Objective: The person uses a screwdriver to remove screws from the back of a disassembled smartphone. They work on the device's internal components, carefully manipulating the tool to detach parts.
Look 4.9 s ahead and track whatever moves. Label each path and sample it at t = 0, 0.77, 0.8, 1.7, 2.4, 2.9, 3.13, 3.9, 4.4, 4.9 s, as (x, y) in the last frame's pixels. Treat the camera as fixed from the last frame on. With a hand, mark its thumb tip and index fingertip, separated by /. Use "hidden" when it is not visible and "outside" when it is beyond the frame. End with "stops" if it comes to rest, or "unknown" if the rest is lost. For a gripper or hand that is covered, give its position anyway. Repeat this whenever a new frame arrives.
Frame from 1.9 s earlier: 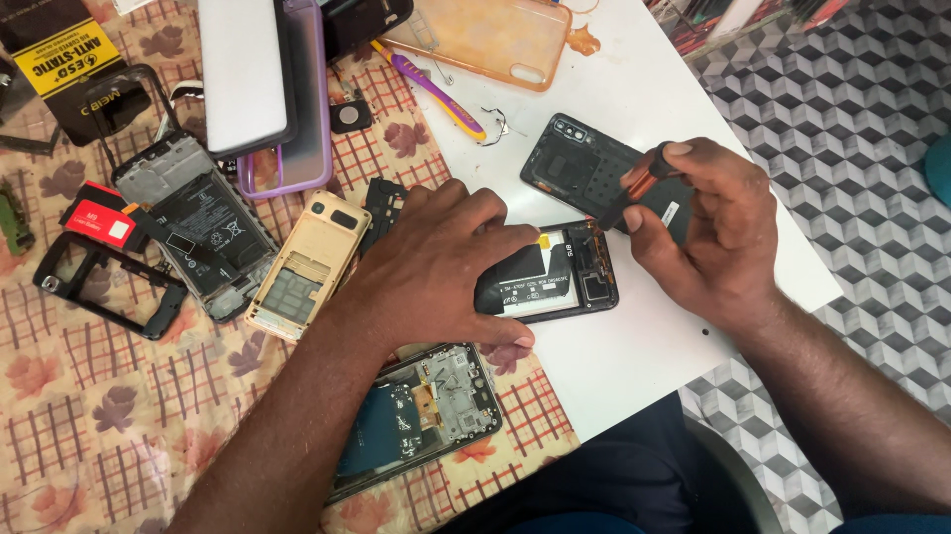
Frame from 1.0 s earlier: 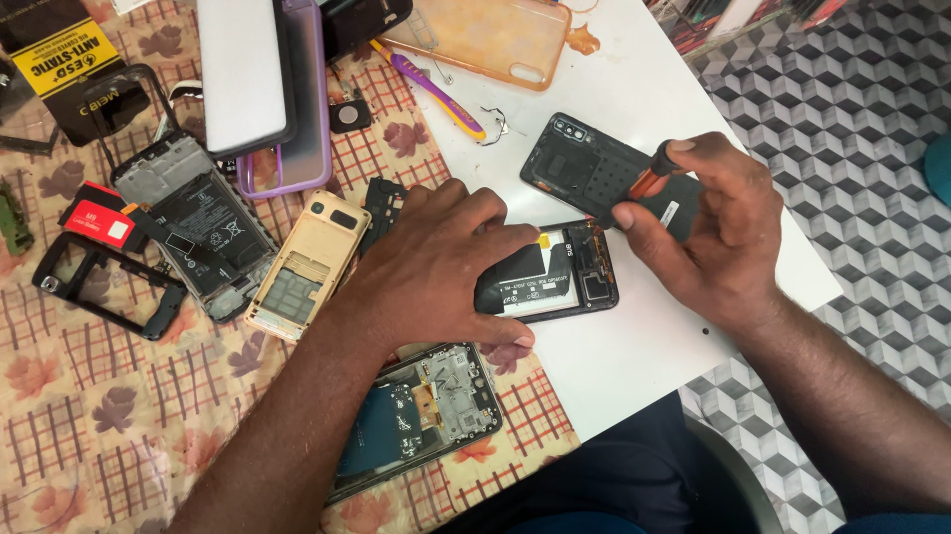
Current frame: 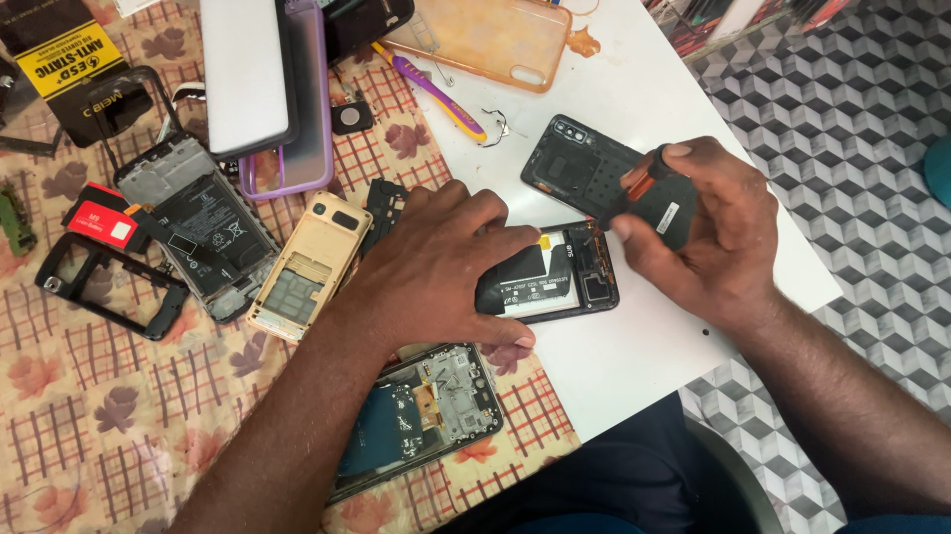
black and orange precision screwdriver: (636, 191) (633, 197) (634, 195) (626, 199) (631, 195) (636, 194) (634, 193) (678, 237) stops
right hand: (622, 226)/(668, 156) (626, 225)/(669, 160) (623, 230)/(670, 161) (616, 232)/(664, 162) (622, 230)/(664, 160) (624, 225)/(675, 156) (623, 220)/(671, 150) (665, 263)/(733, 208) stops

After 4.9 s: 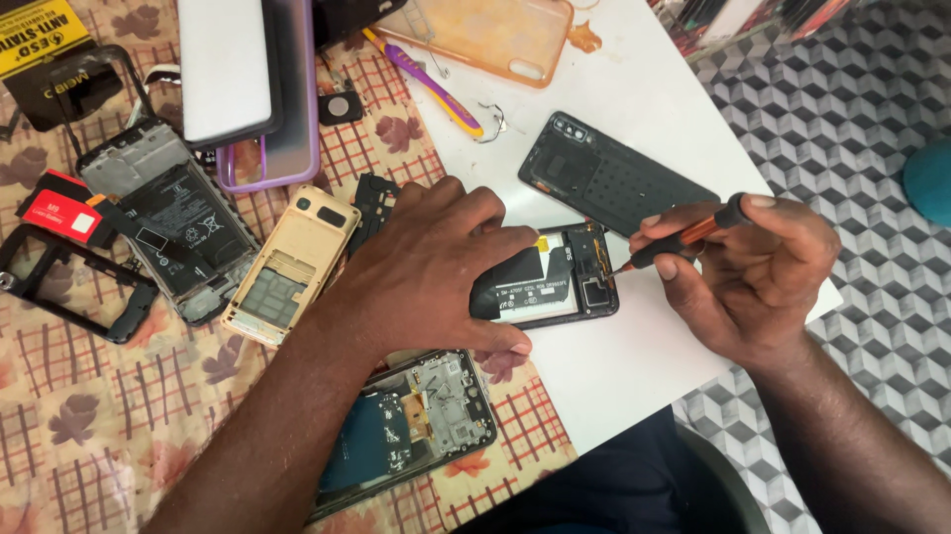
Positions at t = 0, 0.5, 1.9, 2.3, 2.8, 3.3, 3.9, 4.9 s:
right hand: (667, 262)/(741, 204) (666, 273)/(724, 226) (652, 264)/(732, 185) (660, 260)/(725, 185) (662, 260)/(746, 183) (658, 260)/(742, 182) stops

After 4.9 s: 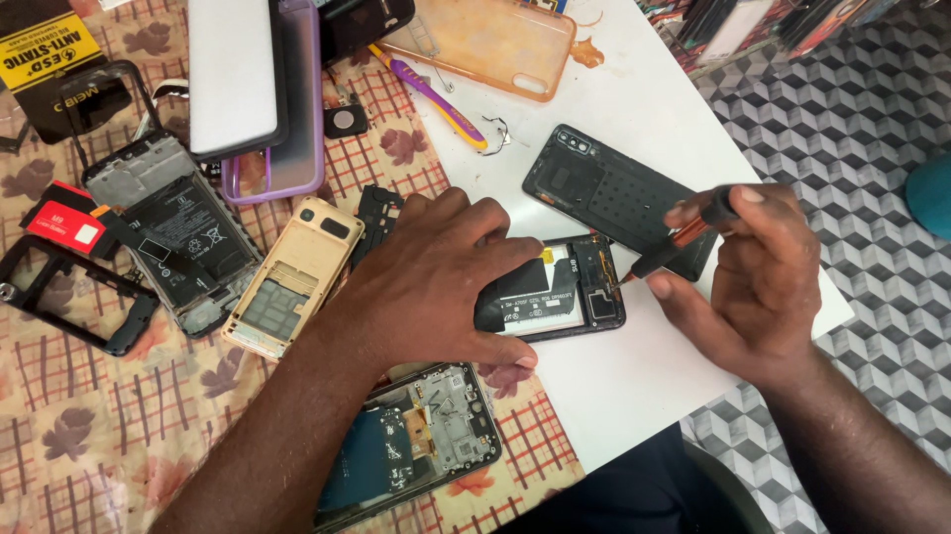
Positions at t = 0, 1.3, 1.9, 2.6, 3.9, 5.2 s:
right hand: (660, 275)/(744, 196) (661, 271)/(728, 189) (644, 282)/(722, 202) (643, 292)/(713, 214) (635, 299)/(708, 215) (653, 261)/(730, 161)

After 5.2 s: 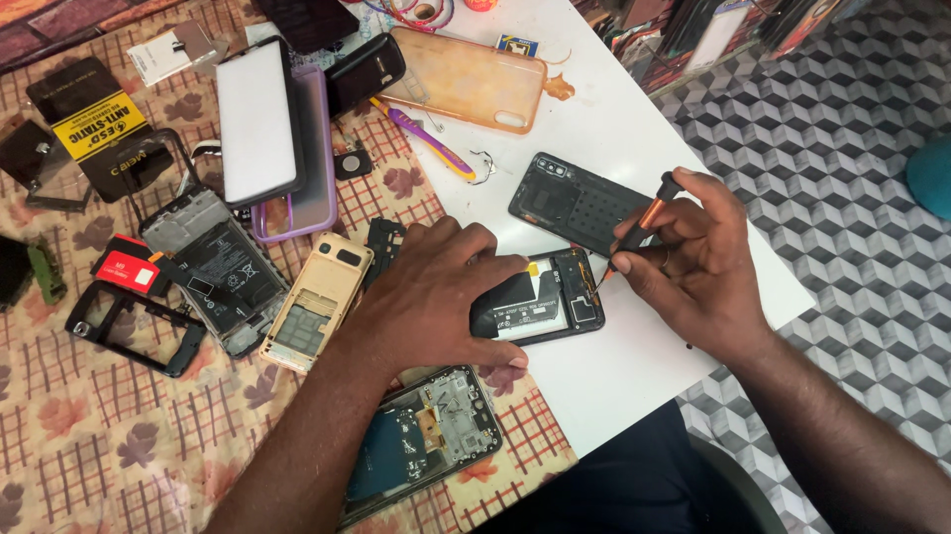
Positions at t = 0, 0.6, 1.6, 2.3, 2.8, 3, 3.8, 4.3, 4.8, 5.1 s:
black and orange precision screwdriver: (640, 230) (640, 238) (637, 252) (633, 245) (629, 254) (633, 248) (634, 250) (638, 252) (649, 241) (643, 246)
right hand: (626, 264)/(678, 173) (625, 281)/(673, 195) (616, 296)/(663, 219) (616, 293)/(664, 210) (617, 301)/(658, 218) (616, 289)/(660, 213) (619, 297)/(666, 218) (628, 287)/(669, 218) (630, 281)/(685, 204) (625, 285)/(675, 210)

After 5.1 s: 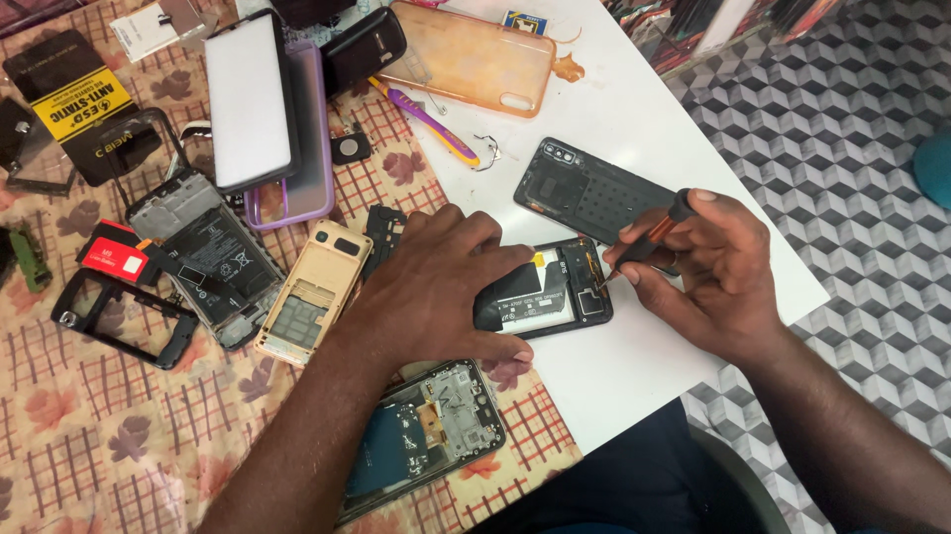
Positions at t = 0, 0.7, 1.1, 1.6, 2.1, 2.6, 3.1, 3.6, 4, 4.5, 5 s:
black and orange precision screwdriver: (652, 237) (646, 245) (651, 232) (649, 231) (650, 231) (657, 232) (651, 238) (642, 254) (642, 251) (692, 256) (601, 268)
right hand: (632, 276)/(689, 201) (630, 283)/(678, 207) (635, 274)/(686, 192) (633, 285)/(687, 188) (635, 277)/(689, 191) (636, 272)/(700, 190) (634, 275)/(685, 199) (627, 287)/(675, 222) (625, 285)/(672, 224) (669, 272)/(751, 199) (601, 300)/(584, 256)

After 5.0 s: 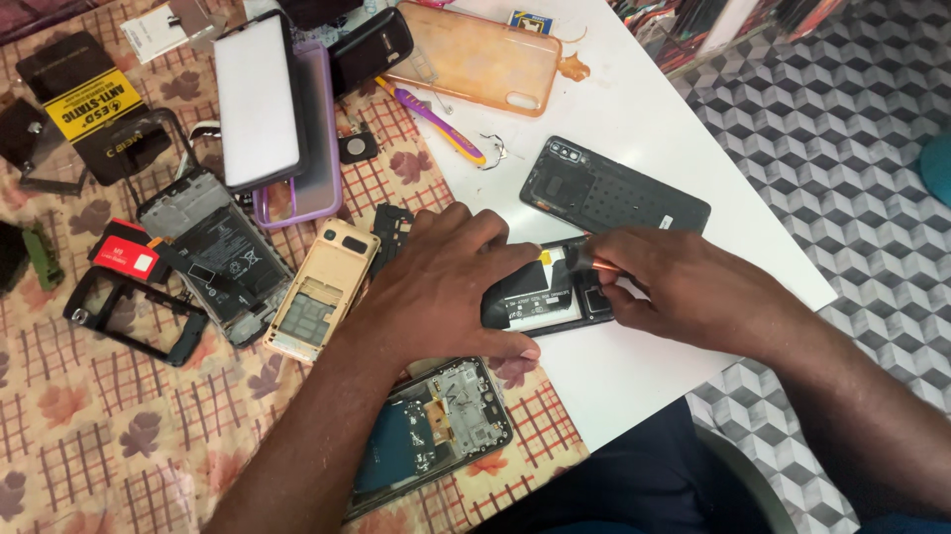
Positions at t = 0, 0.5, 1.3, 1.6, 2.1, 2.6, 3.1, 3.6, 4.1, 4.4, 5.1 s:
black and orange precision screwdriver: (606, 266) (586, 270) (613, 250) (715, 216) (694, 236) (673, 240) (674, 241) (674, 235) (665, 237) (663, 236) (671, 282)
right hand: (607, 298)/(590, 253) (601, 298)/(574, 251) (609, 275)/(595, 238) (685, 248)/(672, 242) (691, 257)/(787, 188) (666, 254)/(728, 205) (656, 265)/(726, 211) (649, 268)/(725, 198) (644, 272)/(720, 204) (642, 272)/(714, 204) (658, 307)/(738, 237)

